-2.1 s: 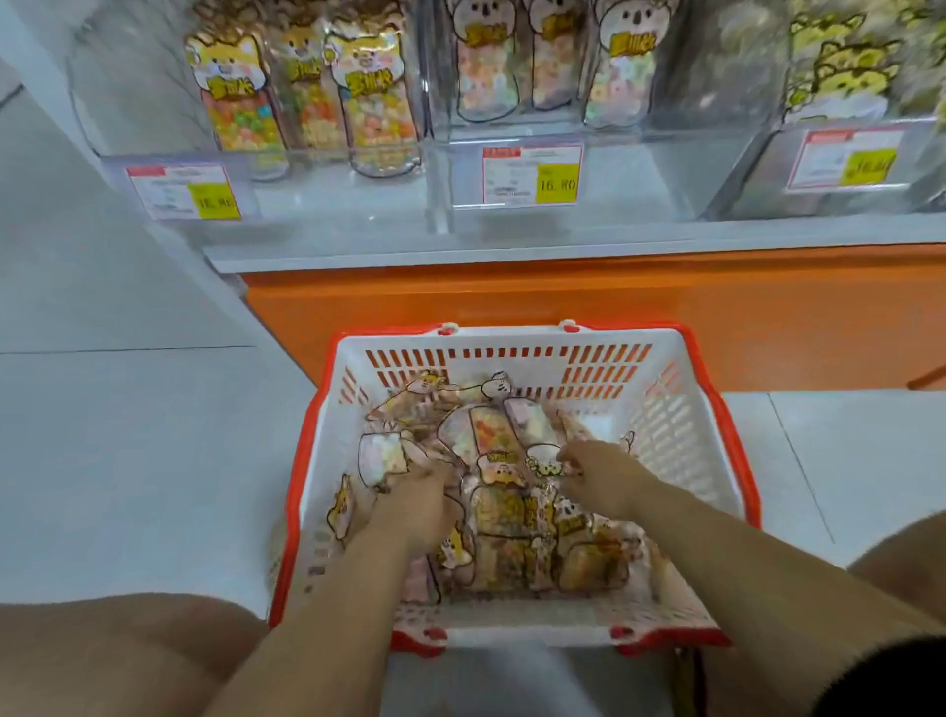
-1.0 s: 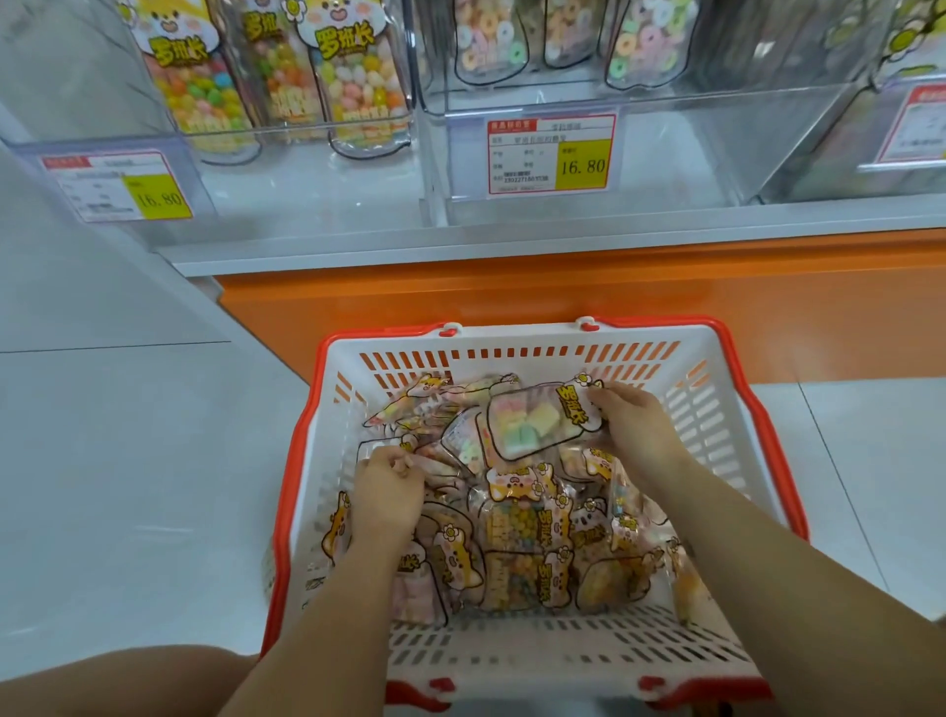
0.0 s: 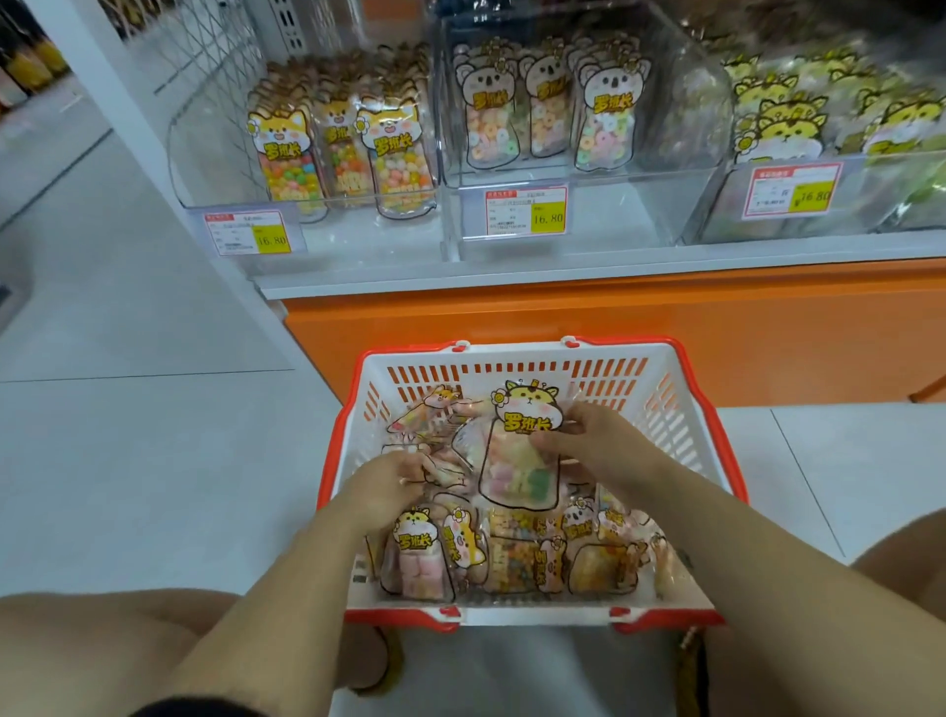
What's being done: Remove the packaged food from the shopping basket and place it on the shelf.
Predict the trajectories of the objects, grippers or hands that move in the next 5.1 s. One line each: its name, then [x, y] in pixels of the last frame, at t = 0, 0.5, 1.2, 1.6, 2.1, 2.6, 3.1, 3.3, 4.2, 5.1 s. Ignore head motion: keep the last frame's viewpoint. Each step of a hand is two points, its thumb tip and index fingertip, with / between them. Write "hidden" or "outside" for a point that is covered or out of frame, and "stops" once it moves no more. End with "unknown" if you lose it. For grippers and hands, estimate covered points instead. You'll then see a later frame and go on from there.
pastel marshmallow packet with yellow cartoon top: [522, 448] [532, 444] [719, 300] outside outside outside outside outside outside [915, 34]
pink marshmallow packet with yellow cartoon top: [421, 557] [419, 555] [672, 307] [921, 110] outside [941, 92] [880, 159] [852, 180] [899, 154] [899, 154]
left hand: [423, 490]/[423, 462] [405, 518]/[409, 528] [660, 238]/[658, 253] outside outside [900, 74]/[945, 36] [827, 139]/[858, 105] [807, 153]/[832, 133] [869, 128]/[875, 110] [742, 158]/[717, 140]
right hand: [533, 442]/[533, 437] [536, 440]/[536, 432] [728, 284]/[710, 246] outside outside outside outside outside outside [890, 57]/[943, 44]

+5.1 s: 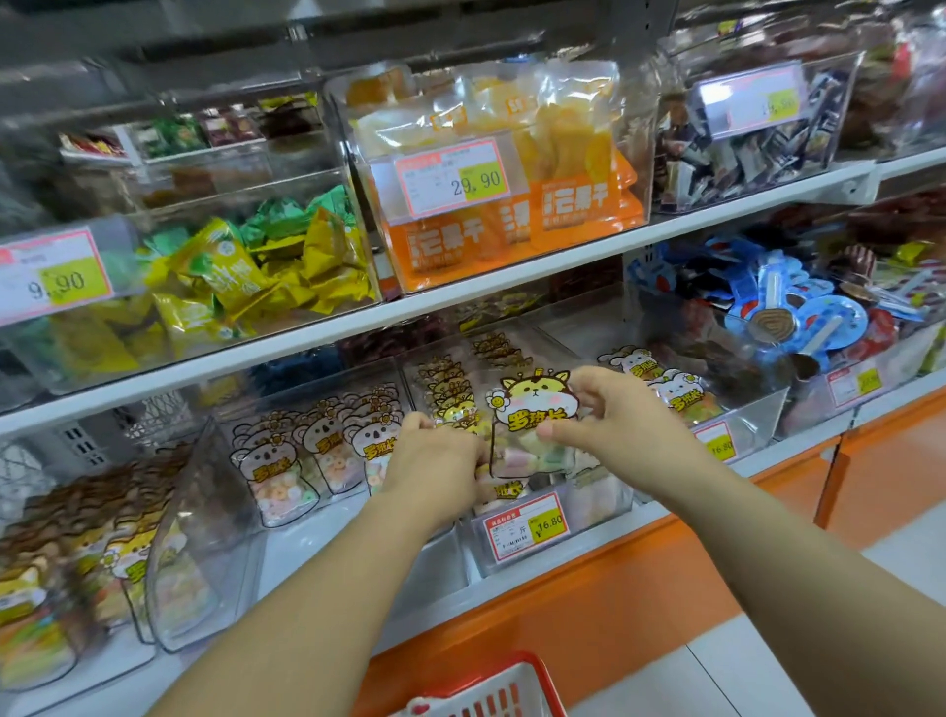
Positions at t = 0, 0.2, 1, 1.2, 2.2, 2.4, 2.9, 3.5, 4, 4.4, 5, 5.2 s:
pastel marshmallow packet with yellow cartoon top: [532, 426] [529, 421] [499, 478] [497, 494] [514, 507] stops
left hand: [495, 482]/[465, 477] [491, 469]/[458, 468] [443, 449]/[436, 451] [476, 463]/[441, 467] [483, 495]/[499, 434] [456, 535]/[459, 467] outside outside outside outside outside outside
right hand: [533, 431]/[558, 423] [539, 429]/[552, 423] [499, 446]/[493, 412] [506, 469]/[497, 460] [530, 481]/[518, 441] [525, 501]/[510, 469] outside outside outside outside outside outside

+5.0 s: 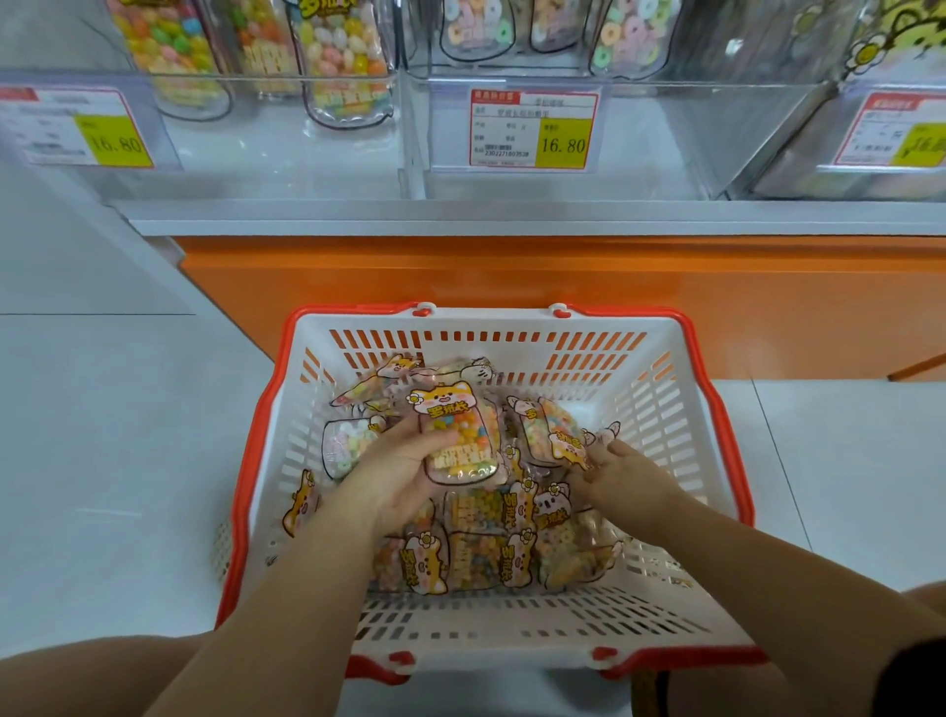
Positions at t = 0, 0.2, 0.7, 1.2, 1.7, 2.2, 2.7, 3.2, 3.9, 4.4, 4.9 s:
bunch of jelly bean packets with orange cartoon tops: [458, 435] [452, 438] [495, 441] [470, 452] [477, 466] [481, 452] [466, 440] [474, 461] [591, 593] hidden hidden
left hand: [457, 444]/[461, 422] [457, 455]/[456, 423] [500, 430]/[485, 409] [479, 439]/[462, 418] [479, 422]/[471, 432] [482, 444]/[460, 427] [467, 440]/[450, 436] [473, 448]/[451, 402] [488, 412]/[429, 327] [350, 245]/[285, 158] outside
right hand: [633, 526]/[606, 505] [597, 458]/[578, 460] [521, 410]/[523, 429] [599, 551]/[573, 517] [507, 463]/[491, 463] [481, 436]/[507, 393] [575, 451]/[571, 453] [618, 450]/[626, 420] [586, 284]/[546, 281] [381, 221]/[370, 167] outside

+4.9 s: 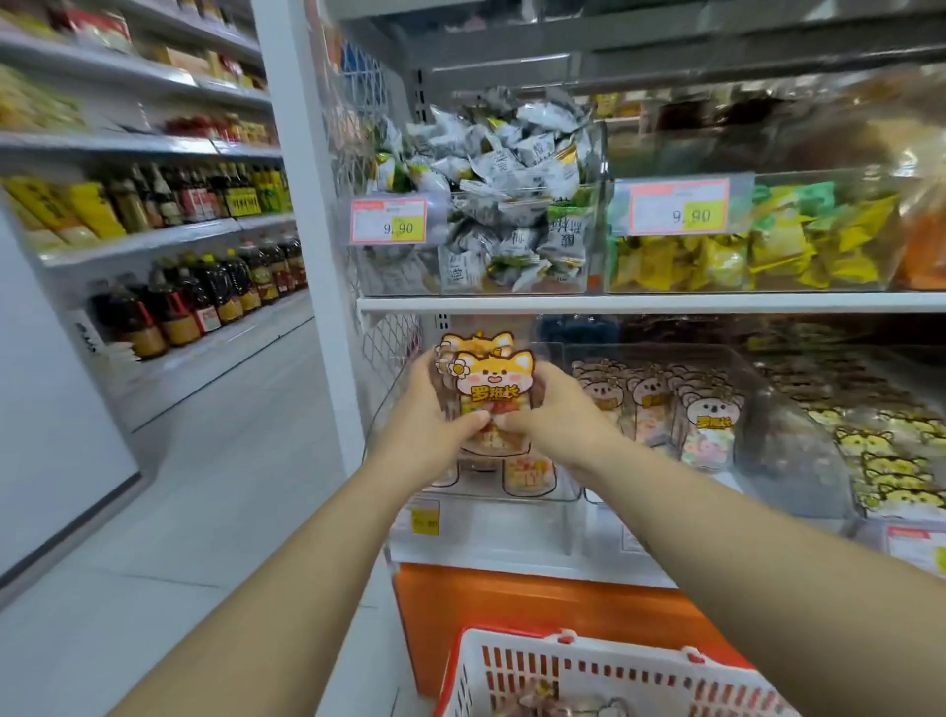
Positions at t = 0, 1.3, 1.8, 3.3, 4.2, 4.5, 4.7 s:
bunch of jelly bean packets with orange cartoon tops: [491, 396] [478, 450] [479, 451] [474, 457] stops
left hand: [488, 418]/[446, 354] [464, 450]/[447, 434] [435, 480]/[438, 475] [443, 471]/[463, 397] [467, 481]/[453, 442] [461, 476]/[455, 458] [465, 479]/[452, 451]
right hand: [495, 426]/[503, 383] [484, 460]/[510, 434] [486, 457]/[508, 454] [517, 485]/[511, 472] [496, 467]/[523, 443] [502, 464]/[511, 435] [505, 463]/[507, 437]

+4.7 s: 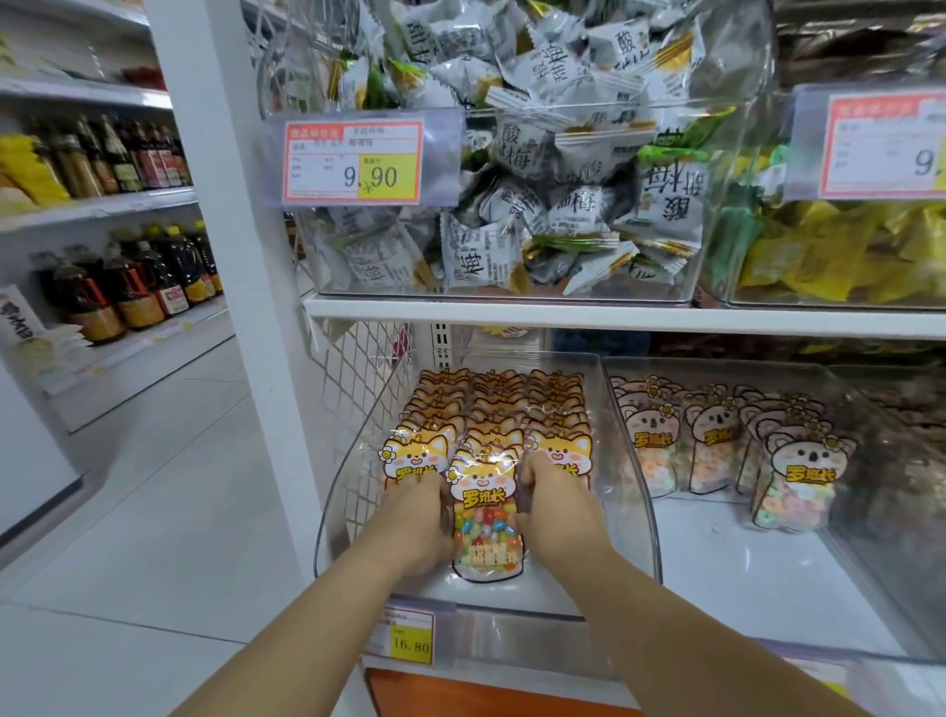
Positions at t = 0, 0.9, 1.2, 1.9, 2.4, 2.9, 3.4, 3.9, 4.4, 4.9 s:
left hand: [468, 539]/[451, 496] [465, 531]/[456, 466] [463, 529]/[456, 471] [470, 529]/[455, 471] [470, 540]/[457, 476] [473, 524]/[443, 476] [473, 544]/[458, 441] [463, 494]/[446, 432] [455, 523]/[437, 490] [453, 519]/[426, 485]
right hand: [523, 518]/[527, 485] [499, 502]/[535, 431] [495, 508]/[516, 427] [479, 511]/[507, 432] [482, 519]/[482, 468] [485, 499]/[505, 440] [519, 569]/[501, 536] [522, 573]/[491, 539] [504, 594]/[491, 559] [505, 586]/[488, 553]

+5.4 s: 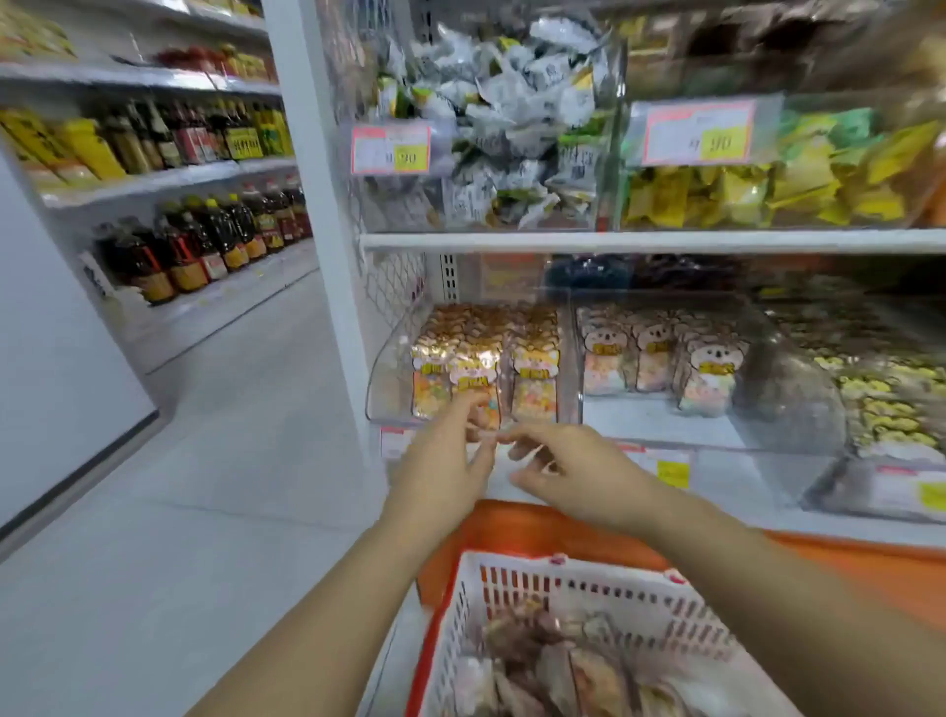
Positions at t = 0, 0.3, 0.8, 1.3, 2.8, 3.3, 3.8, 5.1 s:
bunch of jelly bean packets with orange cartoon tops: hidden [603, 708] [603, 708] outside [653, 621] [654, 632] [609, 553] [529, 415]
left hand: [493, 444]/[496, 403] [552, 636]/[552, 604] outside outside [572, 629]/[585, 617] [613, 638]/[610, 596] [624, 595]/[572, 538] [514, 430]/[490, 404]
right hand: [511, 479]/[492, 446] [638, 660]/[623, 635] outside/[598, 707] [636, 707]/[620, 714] [699, 618]/[703, 619] [661, 631]/[635, 627] [597, 563]/[593, 518] [542, 408]/[540, 361]

